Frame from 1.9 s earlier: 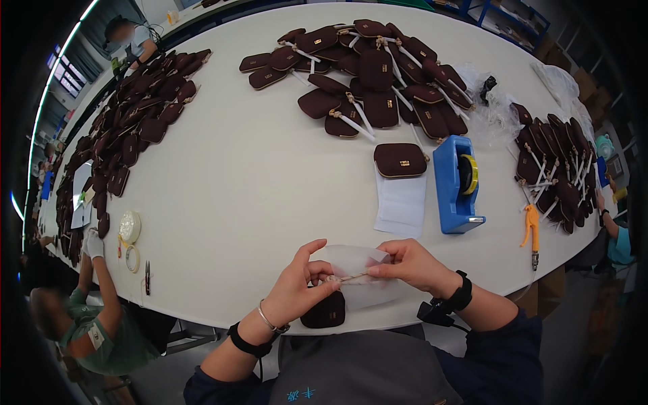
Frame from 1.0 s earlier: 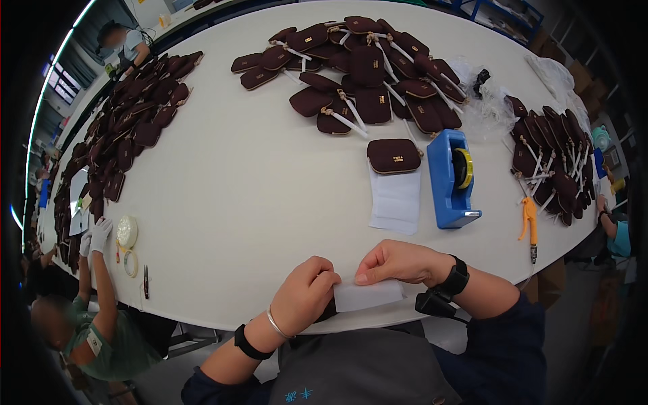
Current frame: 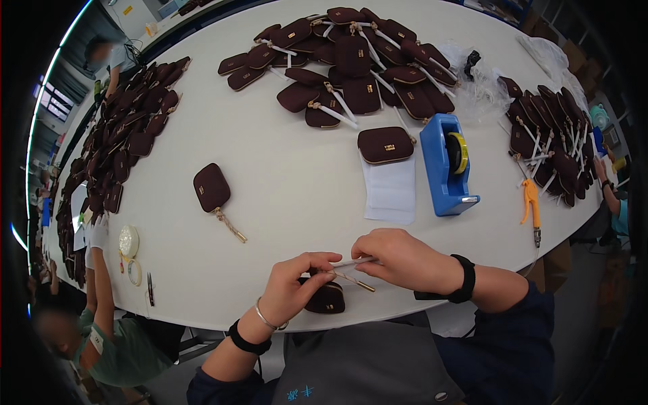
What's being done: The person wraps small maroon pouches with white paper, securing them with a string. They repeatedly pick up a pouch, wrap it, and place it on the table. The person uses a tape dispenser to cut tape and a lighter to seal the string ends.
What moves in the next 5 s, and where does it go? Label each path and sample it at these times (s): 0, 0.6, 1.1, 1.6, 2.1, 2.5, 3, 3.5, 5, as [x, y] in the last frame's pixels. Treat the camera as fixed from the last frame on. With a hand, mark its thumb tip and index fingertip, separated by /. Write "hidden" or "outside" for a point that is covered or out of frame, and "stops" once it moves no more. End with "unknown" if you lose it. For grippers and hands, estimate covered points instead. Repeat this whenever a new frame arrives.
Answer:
maroon zip pouch with cord: [326, 298] [326, 297] [324, 298] [326, 298] [329, 297] [329, 298] [329, 299] [322, 301] [277, 257]
white tissue paper sheet: [350, 263] [362, 272] [362, 271] [367, 266] [369, 270] [369, 275] [368, 277] [364, 278] [365, 256]
left hand: [328, 276]/[328, 271] [335, 268]/[329, 258] [335, 271]/[333, 255] [341, 271]/[339, 249] [344, 270]/[347, 253] [346, 269]/[348, 252] [349, 270]/[351, 255] [343, 268]/[343, 262] [330, 273]/[329, 264]
right hand: [362, 267]/[362, 259] [359, 271]/[357, 259] [360, 268]/[357, 258] [365, 264]/[364, 251] [368, 265]/[369, 255] [367, 268]/[369, 262] [368, 271]/[370, 266] [373, 255]/[368, 253] [369, 256]/[367, 253]

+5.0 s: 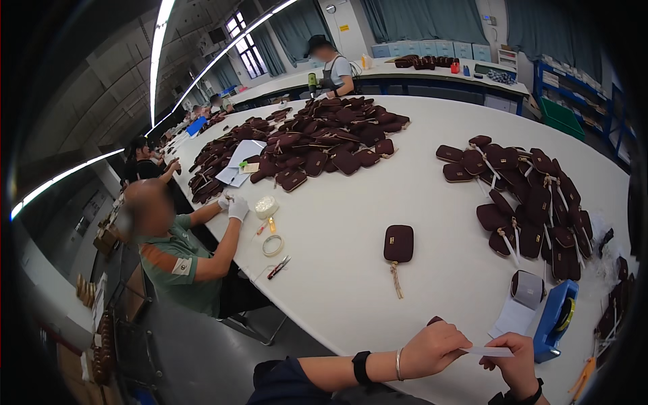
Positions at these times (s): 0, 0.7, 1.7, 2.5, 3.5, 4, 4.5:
maroon zip pouch with cord: [435, 322] [435, 328] [452, 355] [454, 344] [429, 372] hidden hidden
white tissue paper sheet: [488, 351] [488, 352] [479, 345] [479, 349] [473, 357] [476, 345] [477, 344]
left hand: [460, 352]/[468, 344] [457, 352]/[467, 347] [455, 349]/[458, 346] [456, 354]/[459, 351] [458, 362]/[455, 364] [460, 348]/[456, 353] [461, 348]/[455, 354]
right hand: [488, 354]/[488, 351] [495, 353]/[493, 352] [487, 351]/[490, 349] [491, 353]/[486, 354] [514, 351]/[512, 344] [567, 348]/[564, 349] [570, 349]/[569, 353]

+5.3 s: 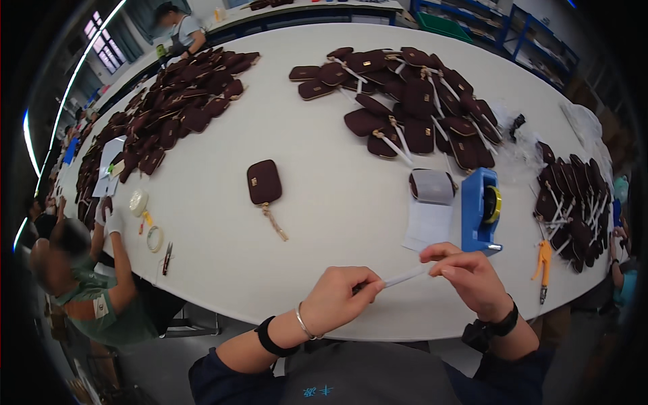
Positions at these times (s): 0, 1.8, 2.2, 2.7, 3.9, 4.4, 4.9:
maroon zip pouch with cord: [358, 291] [332, 281] [374, 244] [412, 208] [474, 96] stops
white tissue paper sheet: [404, 276] [404, 299] [410, 303] [474, 178] hidden hidden hidden
maroon zip pouch with cord: [264, 181] [264, 181] [264, 181] [264, 181] [315, 250] [307, 271] [315, 282]
left hand: [383, 285]/[381, 289] [388, 304]/[388, 300] [394, 307]/[391, 302] [303, 210]/[310, 202] [289, 226]/[291, 223] [294, 235]/[305, 231] [299, 240]/[310, 240]
right hand: [446, 274]/[433, 275] [398, 311]/[410, 295] [403, 318]/[409, 309] [478, 171]/[468, 187] [443, 202]/[457, 196] [444, 247]/[455, 231] [450, 227]/[461, 215]

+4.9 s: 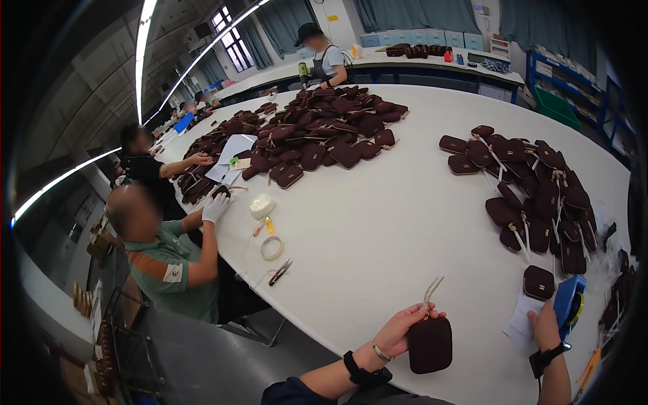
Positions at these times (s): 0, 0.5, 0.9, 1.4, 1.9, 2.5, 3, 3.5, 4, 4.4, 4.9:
maroon zip pouch with cord: [430, 344] [432, 348] [437, 355] [442, 352] [457, 353] [473, 354] [473, 354] [472, 354] [474, 349] [480, 355] [481, 353]
white tissue paper sheet: hidden hidden [520, 315] [519, 318] [513, 334] [501, 327] [500, 329] [486, 360] [486, 366] [488, 368] [494, 346]
left hand: [424, 306]/[432, 307] [426, 315]/[434, 316] [430, 326]/[436, 325] [435, 329]/[442, 327] [458, 335]/[466, 327] [472, 341]/[477, 333] [477, 341]/[477, 339] [474, 344]/[476, 341] [468, 353]/[480, 346] [469, 346]/[477, 345] [474, 344]/[479, 340]
right hand: [532, 318]/[543, 309] [544, 311]/[547, 306] [531, 313]/[537, 320] [537, 312]/[538, 321] [531, 324]/[528, 321] [515, 322]/[514, 320] [514, 330]/[513, 325] [507, 352]/[502, 349] [495, 352]/[491, 354] [497, 354]/[495, 351] [500, 352]/[502, 342]

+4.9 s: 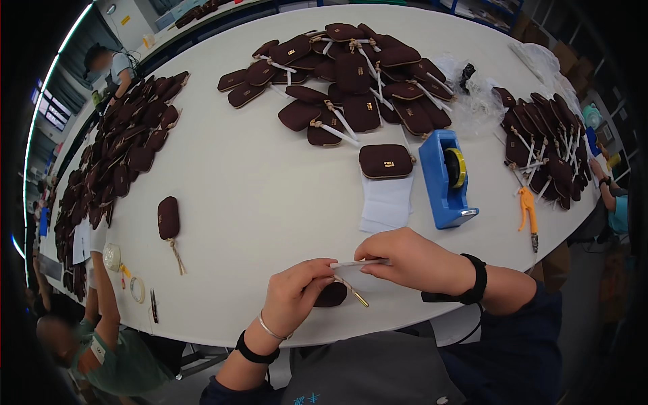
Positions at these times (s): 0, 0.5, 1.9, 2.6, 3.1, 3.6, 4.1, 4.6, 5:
maroon zip pouch with cord: [330, 294] [330, 291] [328, 291] [330, 286] [313, 265] hidden hidden hidden hidden
white tissue paper sheet: [358, 264] [364, 271] [369, 280] [361, 263] [342, 247] [353, 266] [352, 264] [345, 276] [334, 279]
left hand: [328, 278]/[329, 271] [336, 273]/[334, 266] [345, 269]/[347, 264] [337, 265]/[343, 259] [335, 265]/[333, 257] [324, 271]/[325, 265] [324, 278]/[328, 273] [324, 288]/[327, 280] [316, 293]/[317, 284]
right hand: [366, 272]/[361, 259] [364, 269]/[366, 260] [376, 260]/[366, 249] [373, 262]/[361, 254] [355, 253]/[357, 251] [359, 256]/[351, 258] [359, 262]/[354, 262] [357, 275]/[352, 272] [349, 278]/[346, 273]

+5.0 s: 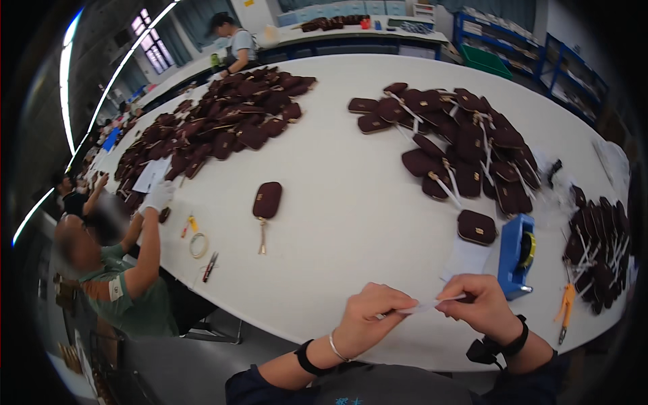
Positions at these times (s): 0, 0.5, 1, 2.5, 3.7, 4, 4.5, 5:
maroon zip pouch with cord: hidden [386, 309] [400, 311] [391, 322] [415, 323] [415, 323] [417, 323] [408, 293]
white tissue paper sheet: [425, 306] [423, 308] [432, 307] [419, 307] [447, 318] [446, 319] [447, 320] [452, 324]
left hand: [405, 313]/[413, 305] [407, 313]/[411, 304] [406, 315]/[409, 309] [398, 313]/[396, 318] [428, 321]/[424, 325] [432, 321]/[427, 325] [433, 322]/[427, 325] [434, 321]/[435, 321]
right hand: [440, 308]/[439, 303] [439, 314]/[439, 309] [441, 314]/[438, 311] [529, 287]/[526, 291] [470, 318]/[460, 315] [458, 315]/[450, 311] [457, 314]/[455, 303] [445, 333]/[450, 325]

